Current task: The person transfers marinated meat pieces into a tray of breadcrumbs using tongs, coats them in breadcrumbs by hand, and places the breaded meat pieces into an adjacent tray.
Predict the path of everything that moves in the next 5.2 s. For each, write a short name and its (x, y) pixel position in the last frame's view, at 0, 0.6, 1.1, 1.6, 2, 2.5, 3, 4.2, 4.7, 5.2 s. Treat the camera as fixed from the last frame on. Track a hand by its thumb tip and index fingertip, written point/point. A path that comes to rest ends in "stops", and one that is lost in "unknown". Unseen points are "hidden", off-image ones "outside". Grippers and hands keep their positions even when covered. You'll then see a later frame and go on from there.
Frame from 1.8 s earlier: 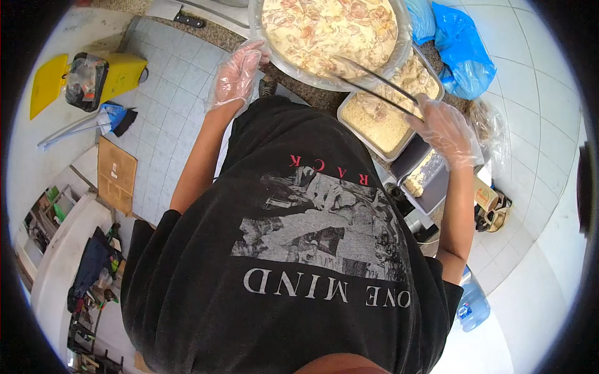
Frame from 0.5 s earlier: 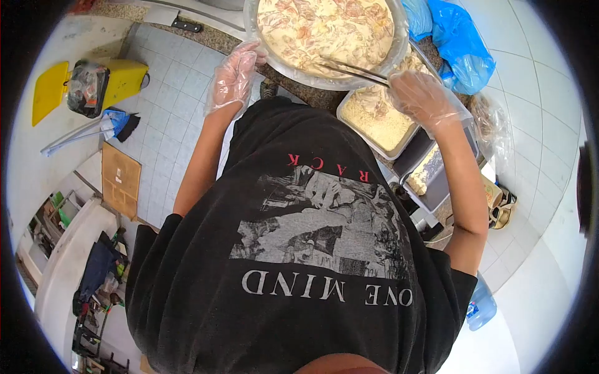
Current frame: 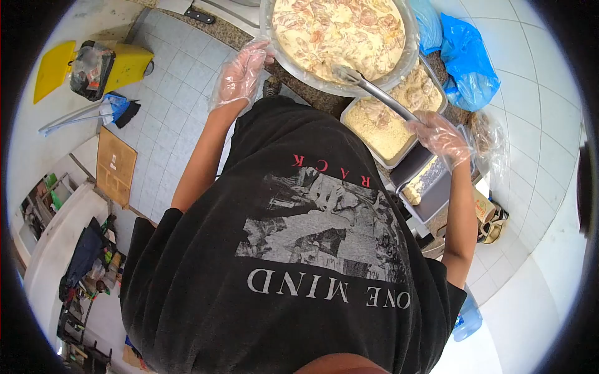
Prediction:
metal tongs: (378, 93) (409, 77) (373, 92) (409, 95) (380, 91) (437, 167) (418, 178) (368, 50) (383, 70) (383, 70)
meat piece: hidden hidden hidden hidden (325, 59) (409, 118) (390, 127) (390, 127) (390, 127) hidden
left hand: (261, 54)/(270, 44) (267, 53)/(273, 43) (274, 54)/(279, 45) (274, 54)/(280, 44) (284, 55)/(289, 45) (333, 71)/(336, 63) (365, 96)/(365, 89) (286, 64)/(288, 54) (367, 106)/(365, 118) (378, 112)/(388, 116)
right hand: (420, 137)/(411, 125) (432, 118)/(448, 113) (402, 121)/(410, 112) (431, 131)/(444, 125) (402, 123)/(410, 109) (434, 205)/(433, 204) (412, 208)/(420, 209) (396, 79)/(414, 58) (405, 154)/(398, 151) (418, 151)/(405, 135)

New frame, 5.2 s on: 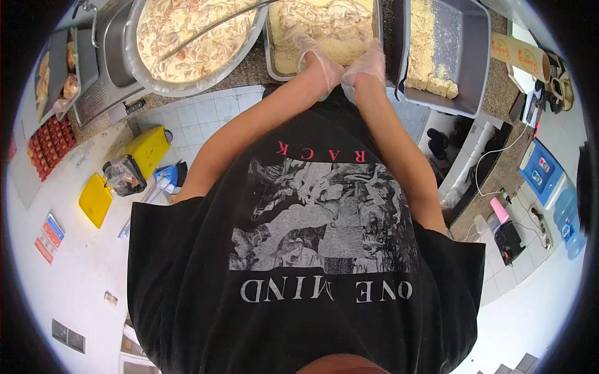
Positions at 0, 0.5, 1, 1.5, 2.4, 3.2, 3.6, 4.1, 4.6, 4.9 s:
left hand: (307, 34)/(328, 27) (305, 25)/(333, 23) (271, 37)/(296, 30) (260, 43)/(282, 34) (280, 56)/(276, 43) (268, 39)/(293, 32) (316, 49)/(305, 36) (322, 71)/(314, 41) (325, 72)/(318, 43) (321, 69)/(313, 38)
right hand: (378, 35)/(353, 30) (372, 38)/(353, 34) (357, 38)/(343, 47) (361, 38)/(340, 41) (341, 38)/(333, 50) (313, 48)/(326, 42) (339, 41)/(344, 30) (320, 60)/(331, 32) (322, 58)/(339, 30) (335, 60)/(353, 37)

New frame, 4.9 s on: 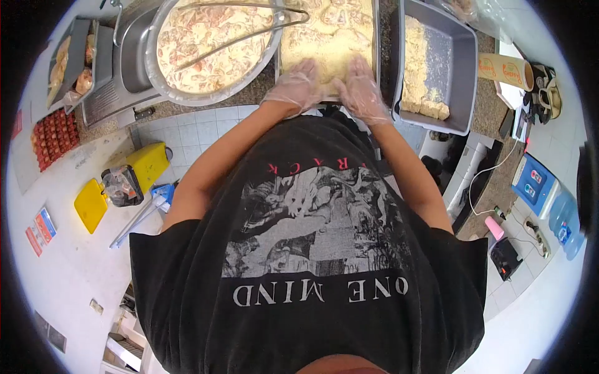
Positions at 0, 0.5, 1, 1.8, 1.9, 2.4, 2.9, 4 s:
left hand: (324, 90)/(317, 62) (325, 80)/(316, 63) (322, 77)/(320, 75) (302, 87)/(294, 79) (309, 84)/(301, 76) (324, 75)/(317, 68) (310, 80)/(306, 75) (317, 69)/(314, 55)
right hand: (337, 83)/(353, 63) (330, 79)/(344, 69) (353, 75)/(352, 72) (359, 84)/(363, 83) (347, 88)/(352, 86) (345, 74)/(349, 69) (350, 81)/(350, 79) (358, 63)/(366, 54)

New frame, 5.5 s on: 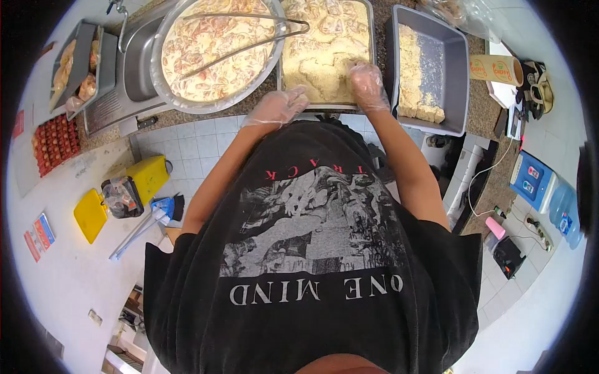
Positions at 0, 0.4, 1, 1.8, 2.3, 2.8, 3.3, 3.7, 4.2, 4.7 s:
meat piece: (352, 71) (361, 77) (436, 101) (428, 104) (427, 104) (431, 108) stops
meat piece: (318, 74) (318, 74) (318, 74) (318, 74) (318, 74) (318, 74) (312, 73) (334, 64) (449, 79) (433, 90)
left hand: (307, 103)/(304, 89) (298, 100)/(295, 90) (319, 100)/(311, 94) (325, 93)/(318, 87) (307, 92)/(303, 86) (300, 94)/(296, 91) (283, 97)/(281, 94) (286, 92)/(283, 88) (304, 91)/(300, 88) (311, 96)/(306, 93)
right hand: (354, 73)/(356, 70) (371, 76)/(367, 69) (443, 94)/(439, 92) (436, 95)/(435, 91) (436, 99)/(434, 97) (373, 76)/(369, 65) (310, 78)/(318, 63) (337, 61)/(341, 54) (449, 80)/(447, 70) (441, 90)/(437, 80)

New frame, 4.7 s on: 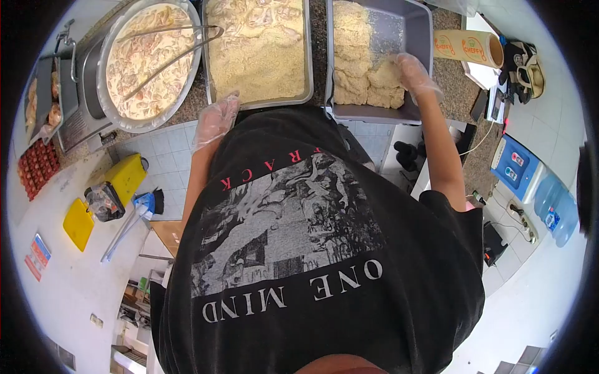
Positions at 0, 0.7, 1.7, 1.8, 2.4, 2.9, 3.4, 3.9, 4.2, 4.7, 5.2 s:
left hand: (235, 101)/(234, 97) (234, 101)/(233, 93) (238, 96)/(231, 87) (236, 92)/(225, 82) (244, 74)/(243, 74) (250, 74)/(250, 64) (263, 71)/(263, 67) (253, 83)/(253, 79) (252, 90)/(252, 83) (230, 83)/(227, 76) (248, 85)/(245, 77)
right hand: (396, 72)/(392, 61) (395, 68)/(389, 63) (379, 65)/(379, 61) (362, 56)/(360, 51) (266, 74)/(265, 64) (259, 73)/(267, 53) (265, 68)/(277, 60) (267, 76)/(269, 66) (267, 87)/(264, 72) (268, 72)/(273, 55) (255, 88)/(255, 73)

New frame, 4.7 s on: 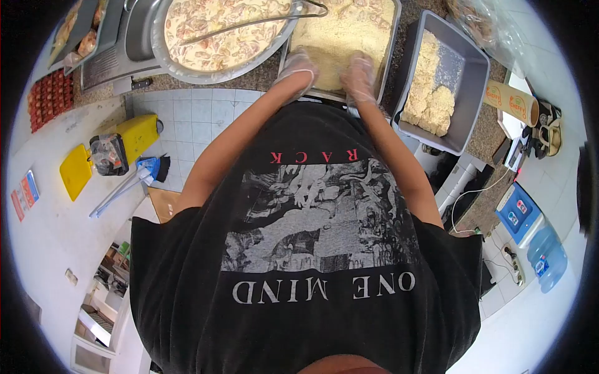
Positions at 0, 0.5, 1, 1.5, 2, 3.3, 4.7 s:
left hand: (308, 65)/(304, 58) (319, 74)/(316, 65) (310, 70)/(306, 62) (331, 67)/(331, 60) (323, 57)/(326, 42) (315, 69)/(322, 44) (310, 76)/(301, 69)
right hand: (344, 68)/(353, 54) (329, 78)/(332, 64) (344, 76)/(342, 67) (334, 68)/(337, 61) (342, 62)/(355, 41) (338, 74)/(357, 54) (354, 89)/(361, 86)

